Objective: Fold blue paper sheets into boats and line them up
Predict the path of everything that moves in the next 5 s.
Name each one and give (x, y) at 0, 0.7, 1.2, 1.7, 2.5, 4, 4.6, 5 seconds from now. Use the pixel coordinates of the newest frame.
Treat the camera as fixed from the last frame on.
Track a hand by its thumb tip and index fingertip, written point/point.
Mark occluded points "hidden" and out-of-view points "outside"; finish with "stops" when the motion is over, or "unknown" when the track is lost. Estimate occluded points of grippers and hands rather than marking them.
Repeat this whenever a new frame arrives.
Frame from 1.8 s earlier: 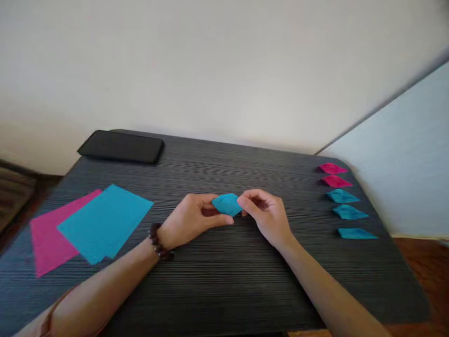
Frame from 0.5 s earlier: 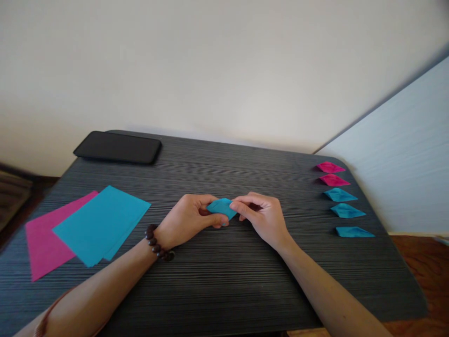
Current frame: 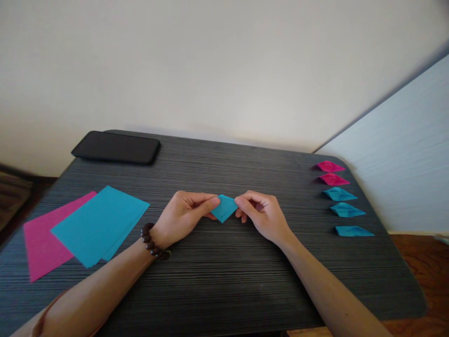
left hand: (221, 200)/(226, 209) (219, 206)/(222, 187) (222, 198)/(223, 197) (220, 201)/(221, 199) (220, 216)/(227, 204) (218, 211)/(222, 202) (218, 211)/(216, 203) (218, 216)/(223, 210)
right hand: (237, 201)/(234, 209) (236, 199)/(235, 205) (233, 205)/(230, 207) (235, 205)/(233, 200) (237, 204)/(230, 200) (239, 206)/(231, 204) (239, 206)/(236, 207) (236, 210)/(229, 202)

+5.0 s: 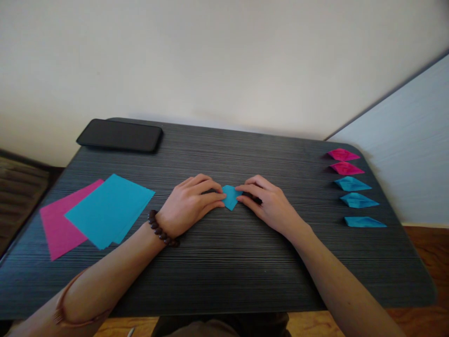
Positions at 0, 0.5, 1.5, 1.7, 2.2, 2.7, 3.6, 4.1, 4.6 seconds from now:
left hand: (222, 204)/(227, 198) (220, 198)/(226, 196) (220, 193)/(219, 194) (220, 192)/(216, 193) (220, 194)/(216, 196) (221, 193)/(215, 195) (221, 194)/(226, 189) stops
right hand: (241, 199)/(234, 190) (237, 203)/(233, 189) (237, 192)/(237, 194) (236, 192)/(238, 193) (237, 191)/(239, 193) (237, 192)/(240, 195) (239, 192)/(242, 189) (232, 195)/(241, 188) (241, 195)/(241, 191)

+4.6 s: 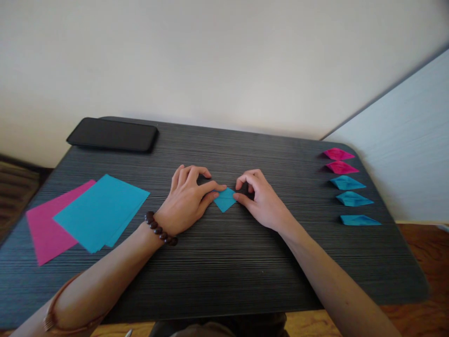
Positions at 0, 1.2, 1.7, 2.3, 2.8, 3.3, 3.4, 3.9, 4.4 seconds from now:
folded blue paper: (225, 199) (228, 201) (227, 202) (227, 202) (227, 202) (227, 201) (226, 197) (220, 201) (224, 186)
left hand: (215, 193)/(224, 186) (215, 199)/(225, 189) (215, 199)/(226, 189) (214, 199)/(226, 190) (214, 199)/(226, 190) (214, 196)/(226, 189) (213, 192)/(224, 187) (213, 190)/(218, 187) (211, 186)/(212, 180)
right hand: (237, 195)/(238, 191) (243, 195)/(239, 192) (229, 196)/(234, 191) (242, 195)/(238, 192) (233, 198)/(235, 191) (247, 200)/(235, 187) (244, 204)/(230, 185) (234, 214)/(223, 196) (237, 199)/(224, 193)

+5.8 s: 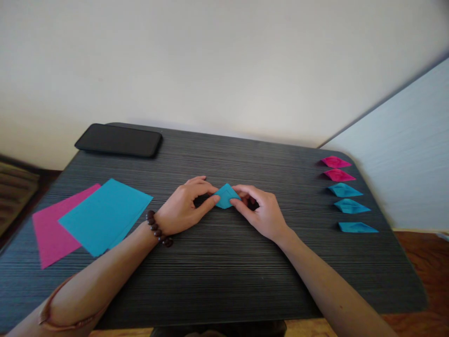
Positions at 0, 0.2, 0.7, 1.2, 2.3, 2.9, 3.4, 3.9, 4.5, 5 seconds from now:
folded blue paper: (226, 196) (225, 197) (224, 202) (223, 206) (221, 205) (222, 205) (225, 207) stops
left hand: (218, 200)/(223, 199) (217, 199)/(221, 193) (219, 201)/(221, 196) (215, 201)/(221, 200) (207, 205)/(218, 202) (222, 206)/(221, 202) (220, 205)/(225, 204) (219, 207)/(224, 205) (216, 207)/(222, 207) (222, 208)/(225, 206)
right hand: (234, 203)/(230, 191) (233, 203)/(229, 197) (232, 202)/(230, 200) (235, 205)/(225, 200) (237, 210)/(227, 205) (228, 207)/(226, 200) (232, 207)/(227, 209) stops

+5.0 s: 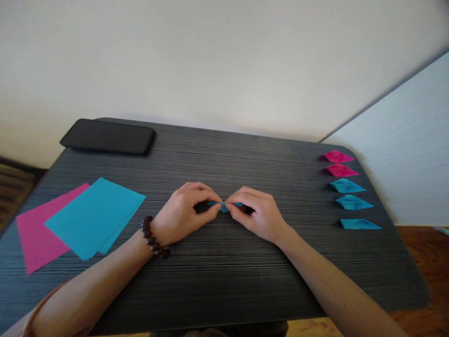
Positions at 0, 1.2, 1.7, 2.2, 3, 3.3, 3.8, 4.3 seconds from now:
left hand: (218, 206)/(222, 204) (220, 208)/(221, 206) (217, 199)/(219, 210) (223, 211)/(221, 208) (217, 201)/(219, 218) (221, 203)/(224, 204) (225, 210)/(223, 214) (219, 199)/(218, 213)
right hand: (230, 207)/(226, 208) (230, 207)/(229, 214) (232, 205)/(235, 217) (229, 209)/(234, 220) (228, 212)/(229, 216) (229, 207)/(231, 215) (227, 213)/(233, 223) (232, 208)/(238, 222)

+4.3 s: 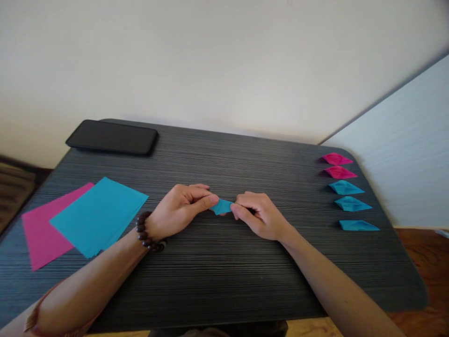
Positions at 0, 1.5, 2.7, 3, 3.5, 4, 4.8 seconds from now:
folded blue paper: (222, 207) (226, 198) (224, 200) stops
left hand: (220, 199)/(219, 213) (220, 193)/(223, 186) (224, 199)/(229, 190) (224, 199)/(229, 193) (223, 201)/(228, 186) (218, 201)/(219, 196) (215, 203)/(224, 192)
right hand: (233, 209)/(238, 222) (235, 204)/(242, 215) (226, 210)/(232, 212) (227, 208)/(231, 212) (229, 207)/(232, 215) (229, 207)/(230, 216) (228, 204)/(233, 213)

